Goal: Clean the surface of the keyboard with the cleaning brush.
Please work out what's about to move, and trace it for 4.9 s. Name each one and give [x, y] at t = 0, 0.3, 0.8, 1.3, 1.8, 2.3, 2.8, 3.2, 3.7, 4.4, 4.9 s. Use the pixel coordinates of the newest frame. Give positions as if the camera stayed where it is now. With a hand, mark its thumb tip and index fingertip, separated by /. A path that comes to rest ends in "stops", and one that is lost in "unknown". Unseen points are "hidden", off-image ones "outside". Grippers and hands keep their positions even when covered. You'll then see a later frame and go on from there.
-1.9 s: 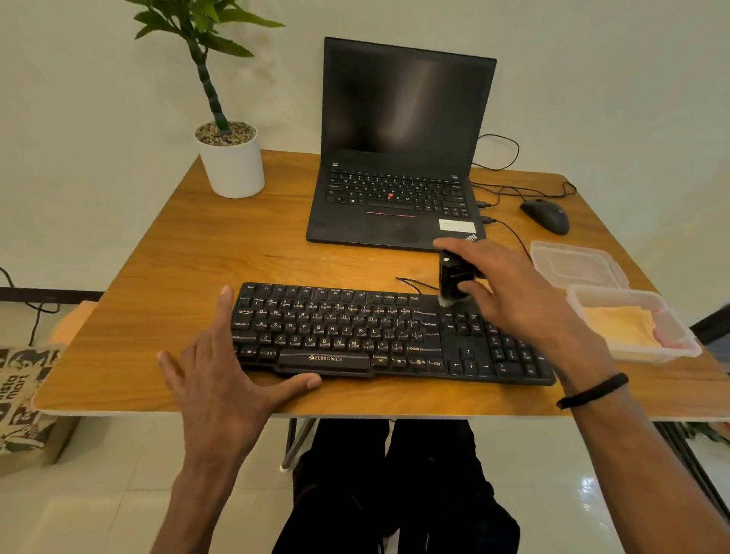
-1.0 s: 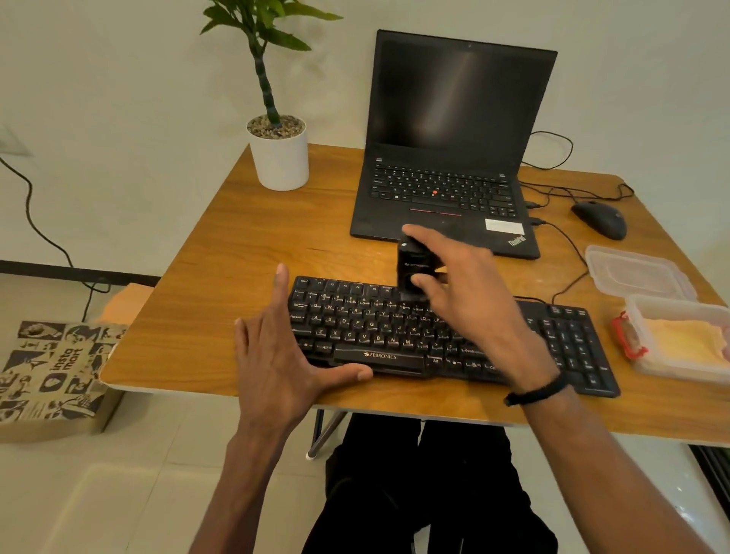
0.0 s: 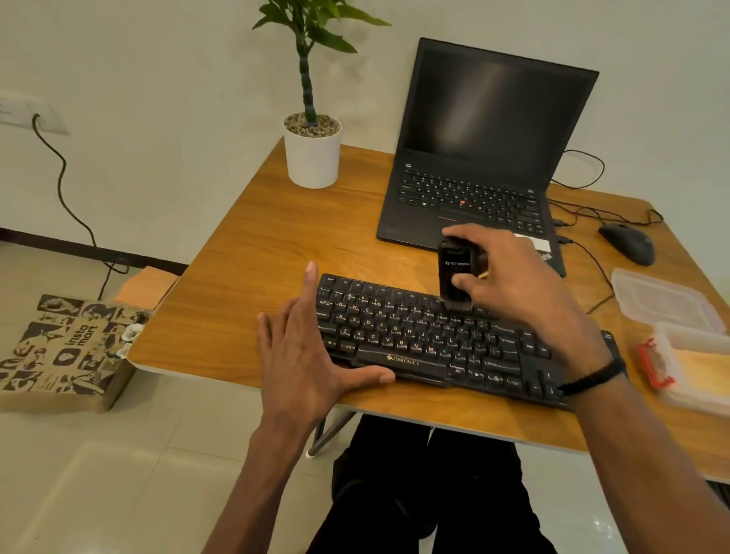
black cleaning brush: [456, 272] [368, 258] [386, 254] [380, 266] [349, 263] [347, 261] [386, 261] [473, 275] [509, 302] [531, 289] [526, 291]
left hand: [398, 378]/[306, 262] [399, 377]/[303, 263] [397, 377]/[300, 266] [397, 376]/[301, 264] [396, 374]/[298, 264] [395, 374]/[298, 265] [409, 377]/[334, 249] [410, 376]/[389, 244] [392, 375]/[363, 244] [391, 377]/[339, 258] [391, 377]/[341, 257]
right hand: [455, 281]/[445, 226] [368, 262]/[356, 214] [383, 264]/[380, 209] [381, 274]/[366, 228] [349, 269]/[334, 221] [347, 271]/[330, 222] [387, 268]/[374, 215] [471, 282]/[458, 225] [514, 306]/[485, 253] [530, 301]/[535, 244] [525, 308]/[531, 247]

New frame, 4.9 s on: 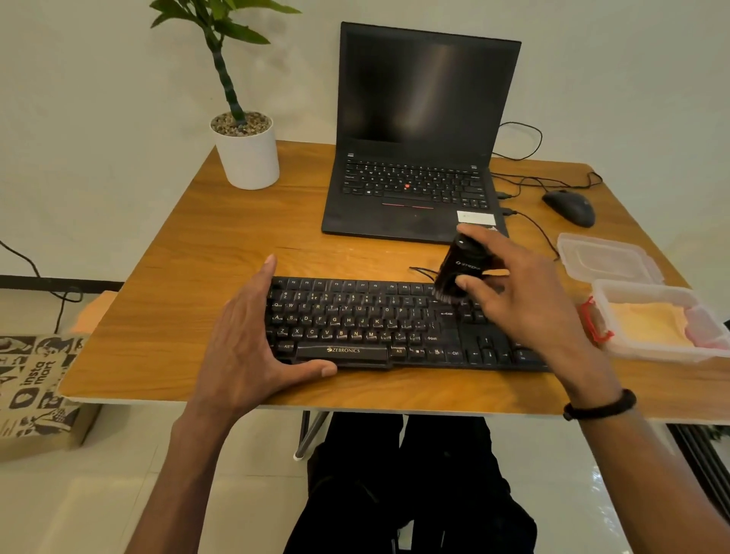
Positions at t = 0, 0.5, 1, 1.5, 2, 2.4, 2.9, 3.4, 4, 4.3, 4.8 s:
black cleaning brush: [461, 267] [458, 308] [398, 325] [399, 329] [360, 319] [329, 317] [310, 317] [310, 309] [292, 291] [275, 302] [276, 263]
left hand: [335, 371]/[272, 256] [334, 373]/[268, 256] [336, 373]/[260, 258] [335, 373]/[254, 259] [334, 373]/[256, 259] [329, 370]/[254, 261] [328, 365]/[254, 262] [328, 367]/[253, 262] [308, 372]/[217, 280] [306, 370]/[217, 281] [307, 370]/[211, 281]
right hand: [462, 284]/[460, 223] [451, 328]/[459, 261] [380, 338]/[402, 300] [380, 336]/[397, 330] [343, 327]/[356, 307] [310, 337]/[325, 313] [291, 337]/[305, 308] [294, 324]/[308, 298] [282, 309]/[286, 281] [271, 320]/[271, 292] [269, 278]/[276, 259]

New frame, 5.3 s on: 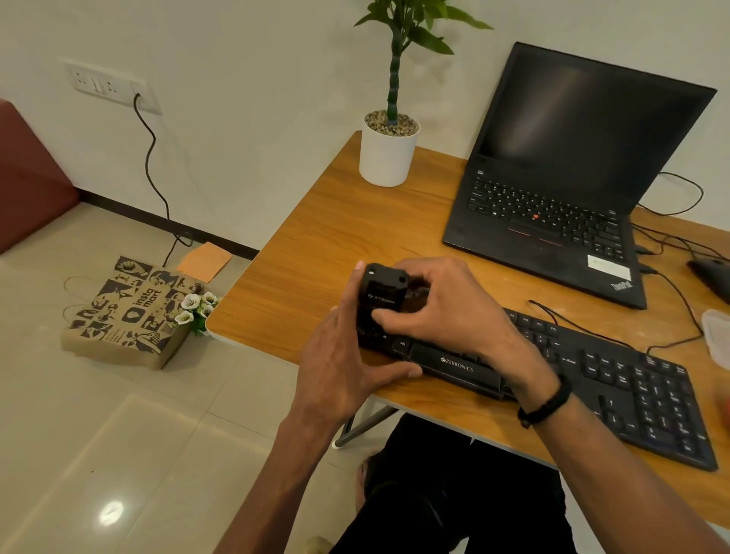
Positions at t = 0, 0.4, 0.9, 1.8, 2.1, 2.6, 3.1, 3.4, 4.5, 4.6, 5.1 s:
black cleaning brush: [382, 297] [384, 295] [403, 260] [384, 261] [397, 258] [384, 297] [368, 304] [454, 325] outside [725, 420] [729, 390]
left hand: [422, 371]/[356, 263] [421, 370]/[346, 259] [421, 371]/[346, 261] [407, 357]/[332, 262] [403, 355]/[328, 265] [402, 351]/[329, 263] [400, 347]/[329, 261] [401, 355]/[331, 262] [503, 389]/[448, 285] [505, 389]/[449, 288] [503, 386]/[454, 306]
right hand: [378, 312]/[380, 297] [379, 313]/[382, 298] [392, 272]/[400, 257] [398, 270]/[371, 242] [407, 269]/[384, 236] [385, 313]/[372, 266] [369, 319]/[354, 273] [459, 343]/[442, 291] outside [698, 416]/outside [704, 386]/[724, 384]

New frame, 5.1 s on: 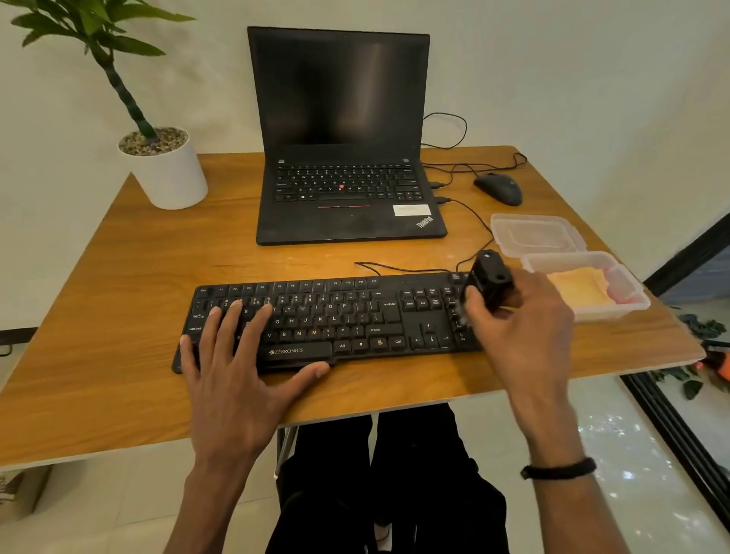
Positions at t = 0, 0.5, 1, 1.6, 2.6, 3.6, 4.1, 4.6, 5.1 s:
black cleaning brush: [486, 282] [412, 293] [406, 271] [262, 264] [203, 252] [444, 248] [250, 298] [213, 312] [204, 329]
left hand: [322, 364]/[267, 307] [322, 364]/[262, 304] [326, 364]/[223, 290] [308, 355]/[182, 288] [298, 354]/[170, 292] [279, 377]/[155, 293] [271, 380]/[145, 298] [267, 378]/[141, 299] [270, 376]/[130, 301]
right hand: [469, 288]/[484, 278] [405, 299]/[414, 275] [406, 279]/[402, 248] [256, 263]/[256, 242] [194, 251]/[203, 238] [426, 259]/[451, 237] [242, 296]/[259, 285] [210, 308]/[220, 291] [208, 332]/[199, 308]

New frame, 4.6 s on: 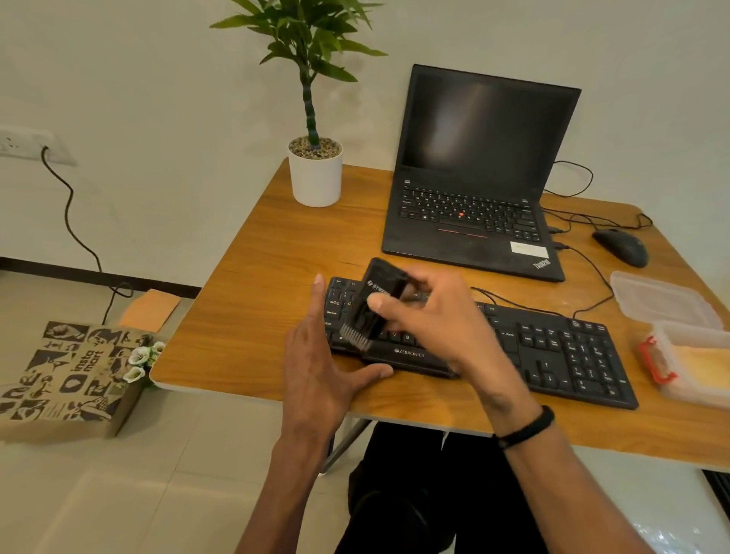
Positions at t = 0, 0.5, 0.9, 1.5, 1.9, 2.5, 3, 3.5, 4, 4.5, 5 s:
black cleaning brush: [373, 303] [372, 315] [345, 280] [403, 291] [435, 267] [476, 288] [533, 311] [573, 369] [455, 300] [289, 297] [277, 290]
left hand: [396, 373]/[315, 277] [397, 372]/[312, 277] [394, 371]/[307, 278] [405, 369]/[311, 278] [407, 371]/[319, 276] [454, 380]/[371, 286] [505, 386]/[443, 291] [547, 391]/[492, 290] [458, 364]/[406, 299] [253, 289]/[235, 276] [249, 294]/[236, 272]
right hand: [374, 299]/[380, 286] [371, 319]/[365, 297] [334, 288]/[334, 263] [401, 305]/[398, 274] [437, 280]/[438, 247] [502, 307]/[499, 274] [569, 334]/[565, 298] [605, 390]/[595, 356] [476, 307]/[482, 275] [281, 304]/[296, 299] [260, 293]/[278, 278]

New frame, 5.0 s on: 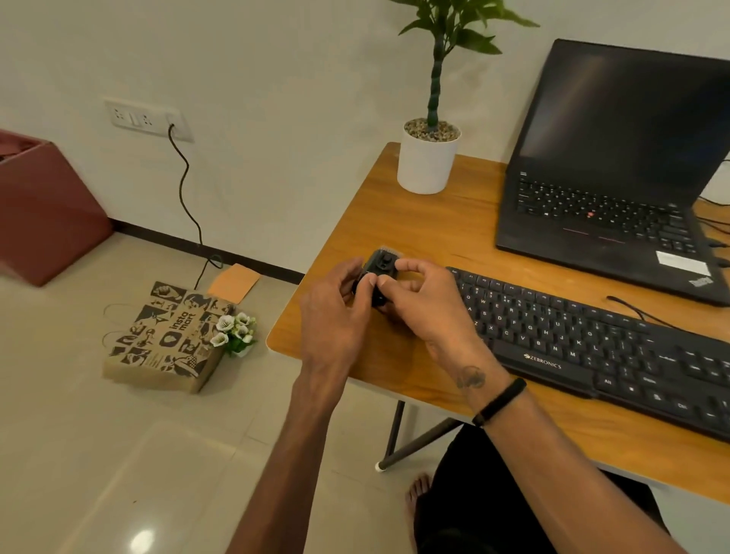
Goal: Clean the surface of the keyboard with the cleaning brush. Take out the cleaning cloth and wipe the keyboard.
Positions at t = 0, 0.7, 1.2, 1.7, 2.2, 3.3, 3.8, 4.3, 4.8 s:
black cleaning brush: [380, 275] [377, 277] [364, 277] stops
left hand: [370, 273]/[356, 250] [385, 281]/[379, 265] [593, 288]/[587, 254] outside outside outside outside outside outside
right hand: [378, 274]/[394, 261] [392, 292]/[389, 298] [595, 300]/[583, 300] outside outside outside outside outside outside

